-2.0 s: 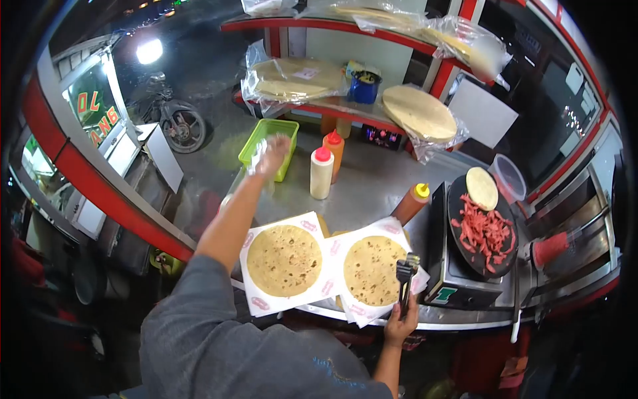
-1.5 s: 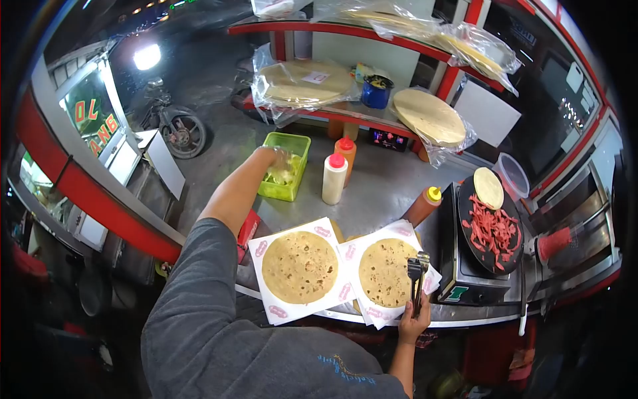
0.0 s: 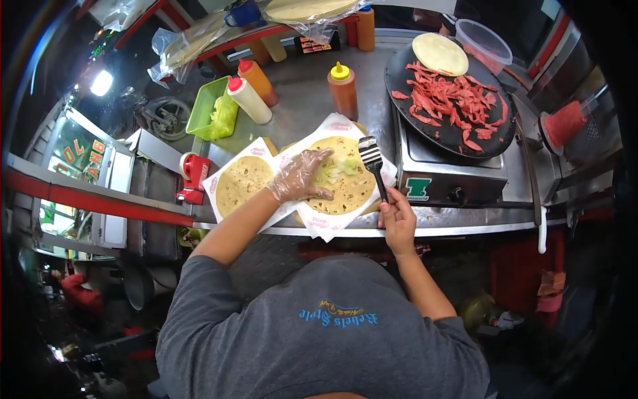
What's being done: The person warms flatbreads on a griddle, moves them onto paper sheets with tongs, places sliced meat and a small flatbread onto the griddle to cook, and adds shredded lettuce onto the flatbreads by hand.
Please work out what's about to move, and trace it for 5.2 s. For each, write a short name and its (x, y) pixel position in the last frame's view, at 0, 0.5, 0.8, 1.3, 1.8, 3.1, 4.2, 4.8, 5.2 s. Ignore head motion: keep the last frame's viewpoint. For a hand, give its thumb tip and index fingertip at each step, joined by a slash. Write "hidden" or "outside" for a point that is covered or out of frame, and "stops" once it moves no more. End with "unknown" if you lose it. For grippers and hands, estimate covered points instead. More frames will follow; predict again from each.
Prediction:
metal tongs: (376, 170) (377, 173) (380, 178) (372, 179) (373, 177) (362, 177) (363, 181) (364, 175) (367, 180)
handful of shredded lettuce: (337, 170) (341, 172) (349, 178) (335, 176) stops
handful of shredded lettuce: hidden hidden hidden hidden hidden (217, 109) (253, 174) (249, 189) (244, 189)
left hand: (332, 194)/(328, 152) (338, 166)/(335, 153) (354, 174)/(356, 165) (327, 174)/(328, 167) (334, 193)/(327, 182) (211, 107)/(208, 104) (240, 178)/(242, 160) (218, 192)/(223, 183) (213, 181)/(214, 174)
right hand: (382, 203)/(385, 187) (377, 204)/(386, 189) (379, 207)/(388, 191) (378, 211)/(385, 190) (375, 209)/(384, 193) (366, 207)/(377, 192) stops

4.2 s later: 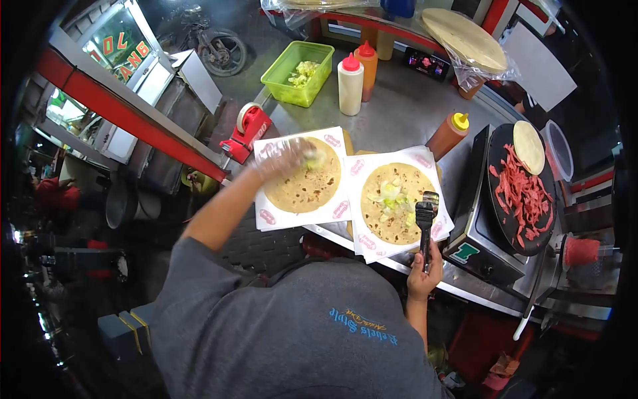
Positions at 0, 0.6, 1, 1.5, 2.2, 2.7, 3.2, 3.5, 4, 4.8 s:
metal tongs: (427, 225) (432, 221) (432, 227) (425, 228) (525, 225) (550, 210) (569, 215) (567, 215) (549, 209) (550, 228)
handful of shredded lettuce: (312, 159) (301, 172) stops
left hand: (305, 160)/(314, 142) (274, 163)/(283, 155) (278, 151)/(282, 143) (285, 134)/(288, 128) (365, 228)/(372, 222) (433, 302)/(442, 291) (413, 299)/(418, 290) (409, 300)/(416, 291) (410, 304)/(417, 296) (405, 305)/(410, 299)
right hand: (417, 254)/(430, 243) (420, 250)/(433, 239) (421, 252)/(435, 242) (417, 252)/(432, 242) (516, 264)/(511, 256) (559, 228)/(560, 226) (566, 238)/(573, 229) (563, 236)/(571, 225) (550, 227)/(556, 217) (558, 237)/(553, 248)

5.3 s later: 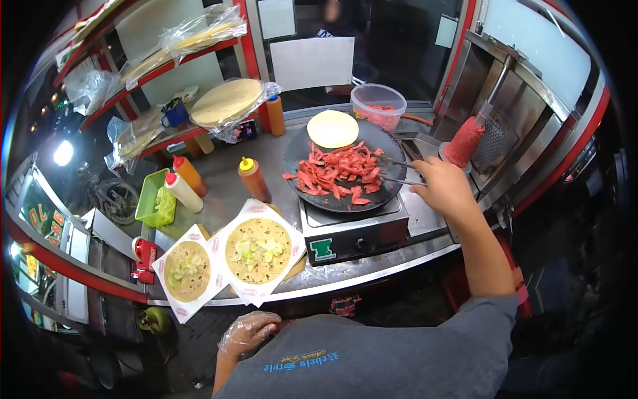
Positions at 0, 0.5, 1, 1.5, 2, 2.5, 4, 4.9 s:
metal tongs: (397, 171) (364, 159) (338, 148) (357, 120) (393, 120) (356, 154) (343, 200) (410, 145)
pile of sliced red meat: (337, 170) (325, 176) (348, 175) (349, 173) (349, 173) (347, 180) (338, 171) (361, 171)
left hand: (276, 326)/(278, 319) (275, 312)/(280, 306) (281, 325)/(284, 318) (292, 312)/(293, 305) (287, 321)/(288, 314) (299, 317)/(302, 311) (277, 328)/(280, 321) (272, 323)/(274, 316)
right hand: (409, 188)/(410, 167) (372, 171)/(385, 164) (352, 144)/(360, 156) (370, 121)/(373, 121) (400, 131)/(402, 124) (376, 148)/(389, 159) (362, 201)/(365, 194) (418, 144)/(421, 152)

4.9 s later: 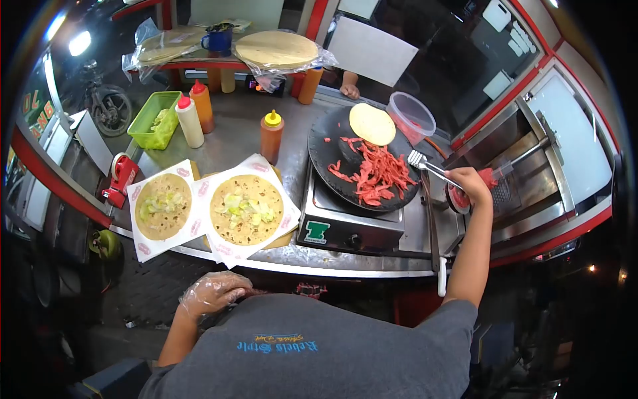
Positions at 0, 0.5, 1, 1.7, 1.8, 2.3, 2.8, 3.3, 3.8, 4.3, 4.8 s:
metal tongs: (433, 169) (424, 166) (391, 160) (381, 183) (403, 182) (403, 199) (406, 261) (360, 288) (424, 195) (400, 116) (374, 146)
pile of sliced red meat: (377, 172) (365, 167) (355, 167) (363, 167) stops
single strip of red meat: hidden hidden hidden hidden hidden (386, 216) (344, 261) (350, 265) hidden hidden hidden
left hand: (247, 293)/(250, 286) (255, 294)/(258, 287) (259, 292)/(265, 285) (252, 292)/(257, 286) (255, 293)/(261, 288) (256, 295)/(260, 289) (246, 296)/(252, 290) (310, 272)/(315, 264) (314, 274)/(309, 270) (260, 291)/(259, 291) (272, 293)/(274, 288)
right hand: (441, 171)/(439, 179) (419, 189)/(424, 172) (400, 180)/(406, 175) (391, 198)/(399, 189) (403, 196)/(412, 187) (404, 215)/(413, 207) (401, 283)/(412, 275) (361, 306)/(372, 301) (421, 222)/(424, 219) (409, 128)/(409, 133) (394, 149)/(402, 160)

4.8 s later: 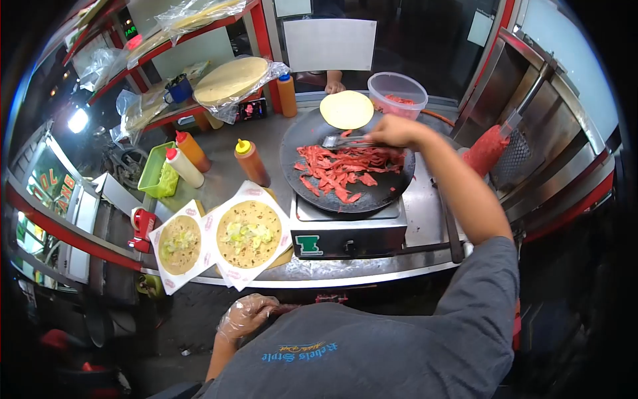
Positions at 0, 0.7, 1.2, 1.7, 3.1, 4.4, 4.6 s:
metal tongs: (346, 142) (373, 153) (394, 162) (364, 179) (399, 182) (419, 229) (419, 229)
left hand: (270, 310)/(272, 305) (270, 313)/(273, 309) (249, 314)/(254, 310) (232, 328)/(236, 327) (214, 322)/(216, 320) (255, 344)/(261, 338) (258, 353)/(263, 347)
right hand: (369, 138)/(382, 148) (399, 148)/(402, 129) (389, 182)/(398, 170) (375, 201)/(386, 184) (397, 202)/(411, 195) (347, 257)/(350, 249) (352, 256)/(352, 246)

